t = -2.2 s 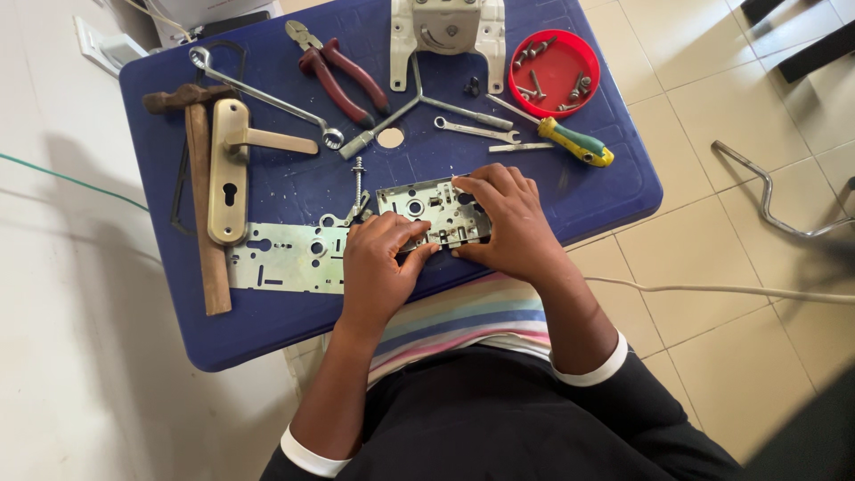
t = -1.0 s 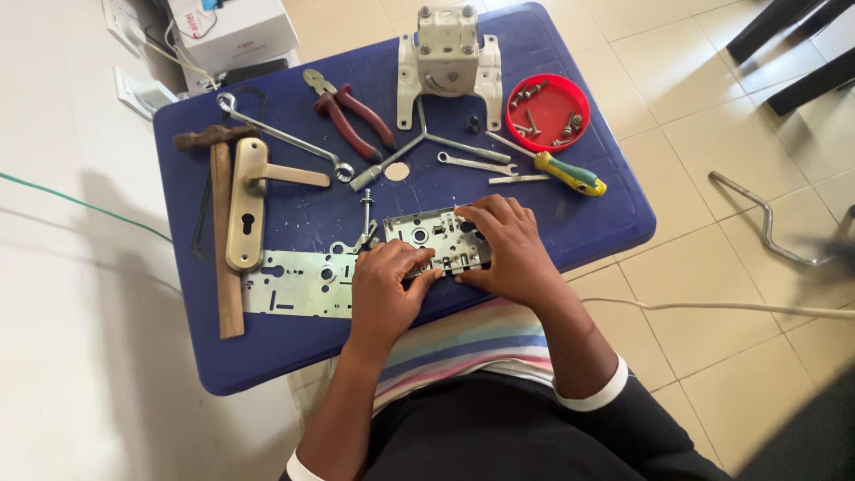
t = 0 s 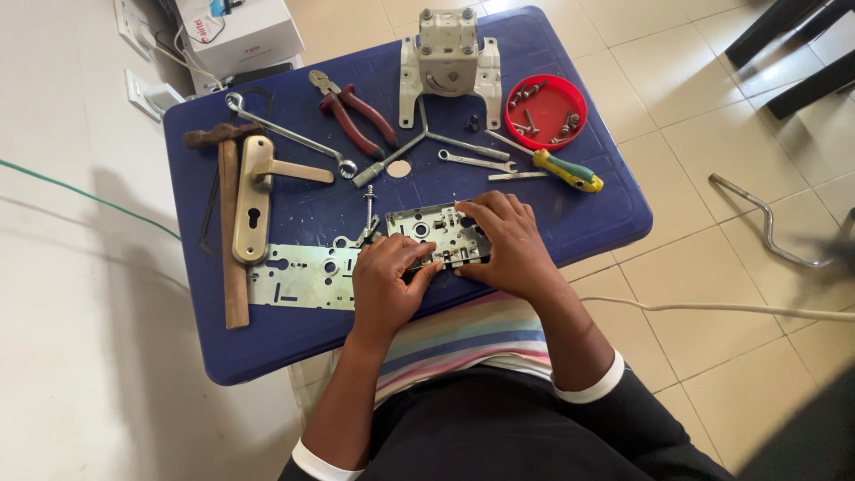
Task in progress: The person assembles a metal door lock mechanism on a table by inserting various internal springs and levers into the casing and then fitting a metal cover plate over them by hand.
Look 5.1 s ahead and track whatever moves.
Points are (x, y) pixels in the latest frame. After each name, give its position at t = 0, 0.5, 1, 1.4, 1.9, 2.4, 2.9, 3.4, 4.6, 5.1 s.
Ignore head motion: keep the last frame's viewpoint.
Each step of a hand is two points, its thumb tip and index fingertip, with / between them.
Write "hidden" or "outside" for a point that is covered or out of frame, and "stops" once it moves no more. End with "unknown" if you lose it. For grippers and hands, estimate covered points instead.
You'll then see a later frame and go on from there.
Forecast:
open metal lock casing: (438, 237) (439, 236) (433, 225) (431, 225) (430, 225) (432, 221) (443, 217) (442, 212) stops
left hand: (442, 266)/(433, 247) (442, 266)/(433, 246) (437, 256)/(428, 235) (436, 254)/(425, 234) (435, 254)/(425, 234) (436, 252)/(425, 233) (433, 250)/(426, 229) stops
right hand: (461, 274)/(458, 204) (462, 274)/(458, 204) (455, 261)/(451, 195) (455, 260)/(451, 193) (454, 260)/(451, 192) (455, 258)/(452, 191) (554, 229)/(551, 216) (607, 252)/(597, 258) (547, 217)/(534, 207) (550, 221)/(538, 209)

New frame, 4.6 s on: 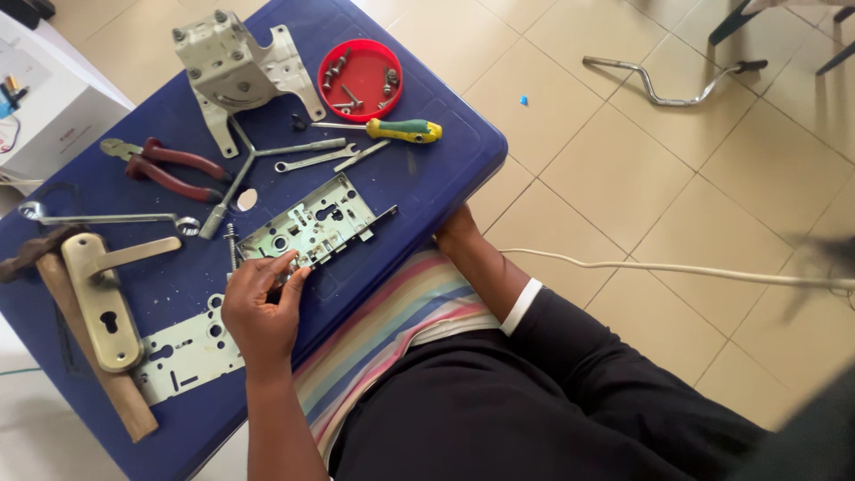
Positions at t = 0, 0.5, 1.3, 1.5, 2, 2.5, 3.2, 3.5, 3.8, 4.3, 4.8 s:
white power strip: hidden hidden hidden hidden (464, 222) (474, 214) (472, 238) (468, 244) (467, 248) (453, 261) (446, 263)
left hand: (309, 270)/(293, 251) (307, 271)/(291, 253) (359, 284)/(342, 274) (430, 303)/(421, 284) (466, 292)/(463, 242) (469, 271)/(473, 224) (490, 281)/(492, 224) (485, 266)/(495, 217) (485, 269)/(496, 219) (495, 277)/(489, 222) (494, 275)/(487, 222)
right hand: (439, 182)/(426, 177) (440, 186)/(427, 179) (452, 192)/(435, 194) (453, 193)/(440, 199) (487, 207)/(475, 208) (507, 199)/(490, 196) (531, 236)/(522, 216) (525, 247)/(509, 220) (525, 246)/(501, 229) (532, 231)/(501, 232) (524, 234)/(498, 232)

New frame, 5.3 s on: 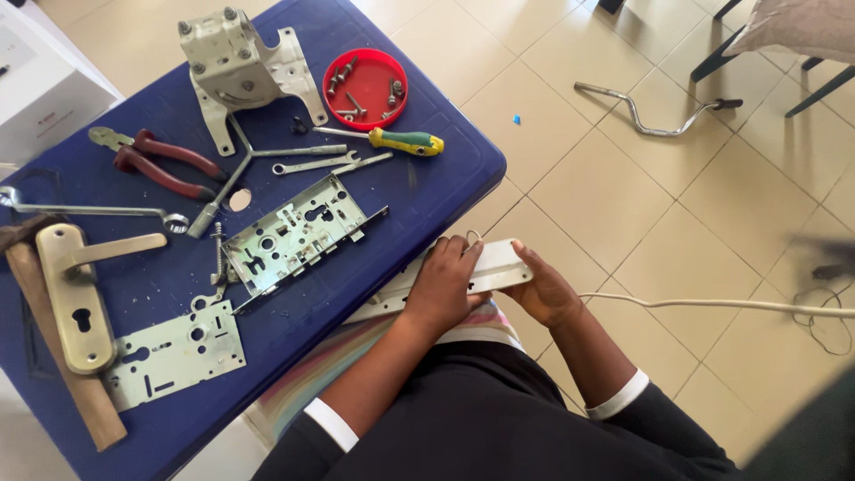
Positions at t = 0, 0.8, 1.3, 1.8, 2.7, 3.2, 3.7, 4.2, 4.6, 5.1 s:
open metal lock casing: (295, 234) (295, 234) (295, 234) (295, 234) (295, 234) (295, 234) (282, 239) (274, 239) (281, 241) (285, 241)
left hand: (488, 295)/(481, 243) (486, 298)/(482, 248) (487, 298)/(483, 245) (491, 299)/(486, 244) (497, 294)/(486, 242) (441, 268)/(426, 234) (257, 281)/(205, 260) (273, 287)/(212, 251) (288, 289)/(221, 245) (287, 285)/(226, 245)
right hand: (520, 241)/(493, 246) (496, 254)/(484, 242) (500, 249)/(483, 243) (510, 243)/(488, 245) (520, 222)/(500, 229) (468, 206)/(473, 173) (310, 251)/(286, 194) (320, 260)/(294, 186) (323, 260)/(296, 188) (327, 261)/(294, 199)

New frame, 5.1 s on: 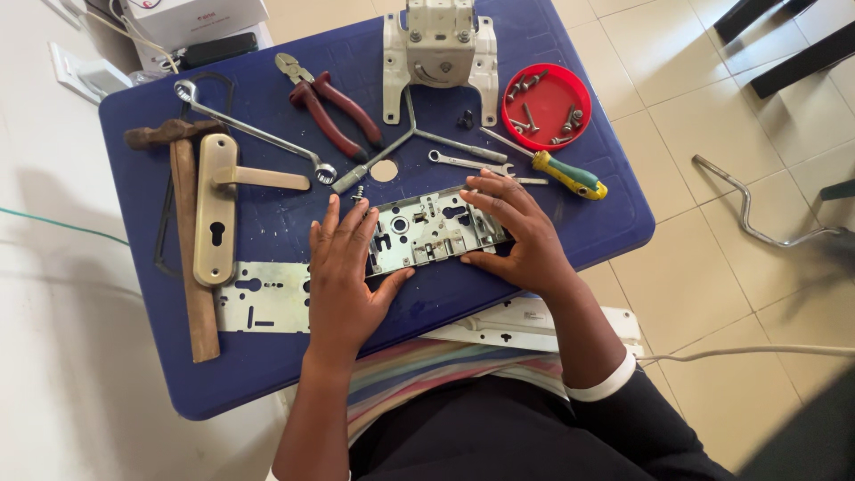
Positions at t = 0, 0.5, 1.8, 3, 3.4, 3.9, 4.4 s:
right hand: (462, 263)/(462, 194) (453, 270)/(443, 210) (452, 272)/(441, 214) (450, 265)/(443, 222) stops

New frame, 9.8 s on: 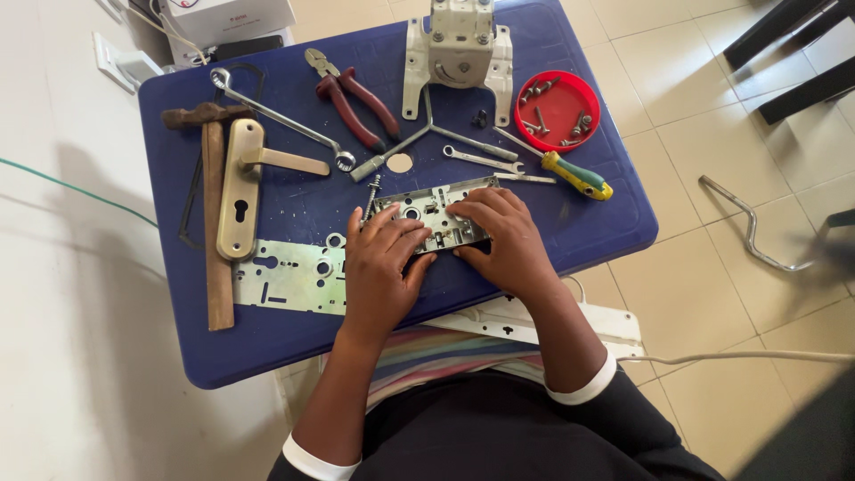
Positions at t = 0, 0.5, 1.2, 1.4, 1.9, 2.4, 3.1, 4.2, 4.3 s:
left hand: (435, 256)/(429, 232) (432, 253)/(424, 229) (432, 254)/(424, 229) (433, 254)/(425, 228) (431, 253)/(425, 227) (431, 249)/(424, 222) (429, 253)/(426, 232) (366, 235)/(351, 207) (368, 234)/(356, 210)
right hand: (459, 253)/(452, 210) (462, 251)/(458, 214) (461, 252)/(461, 222) (460, 251)/(461, 221) (461, 252)/(461, 222) (460, 246)/(462, 216) (461, 251)/(460, 228) (488, 233)/(493, 203) (486, 234)/(492, 204)

